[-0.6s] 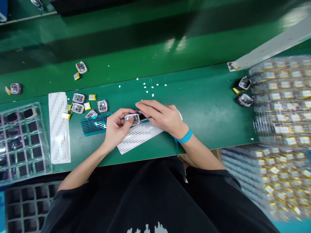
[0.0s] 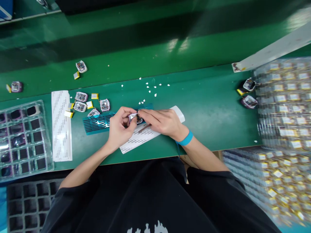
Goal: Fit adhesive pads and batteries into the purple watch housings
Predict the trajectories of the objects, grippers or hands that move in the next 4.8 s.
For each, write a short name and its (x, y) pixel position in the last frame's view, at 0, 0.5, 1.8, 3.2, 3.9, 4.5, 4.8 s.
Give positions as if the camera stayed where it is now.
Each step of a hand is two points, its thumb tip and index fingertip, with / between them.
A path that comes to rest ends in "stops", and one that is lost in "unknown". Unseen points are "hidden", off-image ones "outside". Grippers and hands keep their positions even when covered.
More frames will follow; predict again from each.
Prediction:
metal tweezers: (149, 118) (150, 116) (169, 129) (183, 125) (171, 126) (169, 126) (169, 128)
purple watch housing with battery: (136, 118) (136, 119) (141, 139) (138, 133) (144, 134) stops
left hand: (138, 119)/(136, 114) (138, 117)/(136, 115) (140, 140)/(146, 136) (143, 135)/(145, 130) (151, 141)/(151, 127) (153, 140)/(151, 125) (149, 134)/(150, 126)
right hand: (147, 116)/(136, 114) (140, 116)/(138, 115) (165, 126)/(163, 138) (180, 122)/(167, 127) (166, 123)/(152, 132) (164, 123)/(152, 131) (162, 126)/(151, 131)

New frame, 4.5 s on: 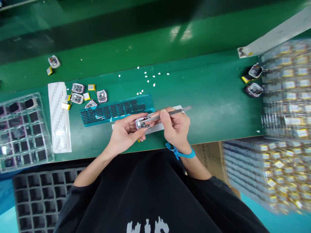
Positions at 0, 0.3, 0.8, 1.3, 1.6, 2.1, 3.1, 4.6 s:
metal tweezers: (167, 114) (167, 117) (162, 105) (159, 110) (164, 91) (150, 107) (135, 120) (142, 110)
purple watch housing with battery: (142, 124) (142, 122) (140, 115) (140, 115) (141, 114) (113, 87) (113, 96) (117, 94)
left hand: (150, 129)/(148, 115) (146, 124)/(148, 116) (136, 114)/(141, 111) (137, 113)/(141, 113) (139, 115)/(144, 115) (111, 89)/(112, 91) (115, 99)/(109, 103) (120, 94)/(115, 93)
right hand: (161, 110)/(149, 120) (160, 114)/(149, 121) (154, 105)/(147, 108) (151, 110)/(143, 110) (158, 94)/(146, 91) (142, 101)/(130, 95) (131, 112)/(123, 112) (133, 108)/(123, 103)

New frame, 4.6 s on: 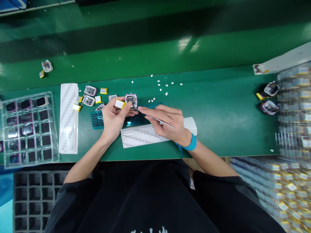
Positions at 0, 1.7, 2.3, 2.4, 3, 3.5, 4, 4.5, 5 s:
metal tweezers: (156, 119) (168, 112) (174, 106) (179, 100) (155, 116) (146, 124) (145, 126) (157, 113) (150, 119)
purple watch housing with battery: (131, 101) (119, 65) (101, 61) stops
purple watch housing with battery: (113, 98) (113, 98) (112, 97) (119, 93) (140, 110) (140, 116) stops
left hand: (135, 101)/(129, 99) (117, 69)/(112, 64) (114, 98)/(112, 93) (121, 94)/(116, 92) (149, 111)/(144, 104) (142, 118)/(147, 110) (141, 121)/(149, 114) (145, 114)/(146, 113) (146, 115)/(146, 115)
right hand: (147, 116)/(138, 111) (156, 111)/(147, 107) (163, 105)/(154, 103) (166, 102)/(155, 105) (151, 110)/(147, 107) (150, 117)/(140, 115) (149, 118)/(141, 118) (149, 111)/(144, 108) (150, 113)/(143, 109)

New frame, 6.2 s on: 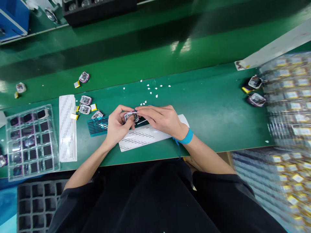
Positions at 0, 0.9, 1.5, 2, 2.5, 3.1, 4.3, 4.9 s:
metal tweezers: hidden (152, 108) (174, 134) (176, 135) (178, 135) (178, 137) (161, 119) (147, 121)
purple watch housing with battery: (131, 117) (135, 120) (140, 136) (141, 138) (150, 141) (152, 140) (144, 128) (119, 108)
left hand: (136, 116)/(133, 113) (140, 118)/(137, 115) (141, 137)/(146, 135) (142, 137)/(146, 135) (151, 144)/(154, 134) (153, 145)/(154, 133) (141, 127)/(146, 127) (122, 107)/(122, 109)
right hand: (144, 112)/(137, 113) (135, 114)/(136, 114) (165, 132)/(163, 143) (169, 133)/(166, 145) (170, 130)/(159, 135) (168, 134)/(158, 138) (159, 116)/(150, 115) (142, 119)/(131, 118)

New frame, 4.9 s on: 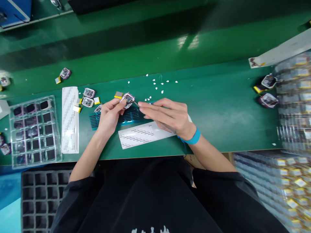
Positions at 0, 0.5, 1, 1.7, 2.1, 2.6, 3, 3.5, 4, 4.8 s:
metal tweezers: (152, 117) (149, 124) (150, 123) (151, 117) (154, 115) (153, 114) (152, 113) (155, 105) stops
purple watch housing with battery: (128, 100) (123, 101) (124, 101) (115, 78) (85, 74) stops
purple watch housing with battery: (99, 109) (99, 109) (99, 109) (99, 109) (99, 109) (103, 113) (101, 100) (133, 105) (134, 109) (133, 111)
left hand: (127, 102)/(126, 103) (127, 104)/(123, 107) (130, 104)/(126, 106) (124, 79)/(115, 73) (102, 102)/(97, 104) (106, 114)/(101, 108) (103, 96)/(98, 95) (139, 104)/(134, 107) (134, 110)/(134, 104) (140, 111)/(136, 107)
right hand: (146, 114)/(136, 113) (141, 120)/(132, 119) (142, 119)/(131, 115) (144, 116)/(136, 110) (147, 113)/(139, 106) (146, 112)/(137, 107) (145, 113)/(135, 108) (141, 112)/(139, 103) (145, 113)/(141, 110) (144, 110)/(140, 108)

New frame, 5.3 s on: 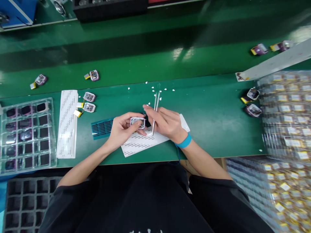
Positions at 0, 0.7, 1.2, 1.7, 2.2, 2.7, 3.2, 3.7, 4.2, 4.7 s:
metal tweezers: (155, 113) (150, 116) (147, 121) (153, 119) (186, 132) (177, 135) (182, 135) (176, 135) (189, 133) (181, 136)
purple watch housing with battery: (138, 122) (136, 120) (134, 123) (136, 124) (144, 146) (142, 147) (142, 146) (145, 143) (149, 135) (154, 137)
left hand: (146, 121)/(144, 117) (141, 119)/(135, 115) (138, 120)/(132, 121) (141, 123)/(137, 120) (142, 147)/(147, 149) (141, 148)/(146, 149) (141, 147)/(146, 147) (145, 144)/(152, 139) (151, 139)/(154, 131) (159, 145)/(161, 130)
right hand: (151, 112)/(142, 104) (148, 117)/(137, 115) (142, 121)/(133, 116) (139, 119)/(139, 120) (176, 129)/(169, 141) (168, 133)/(165, 141) (174, 131)/(168, 137) (166, 133)/(162, 137) (183, 131)/(174, 133) (173, 133)/(166, 136)

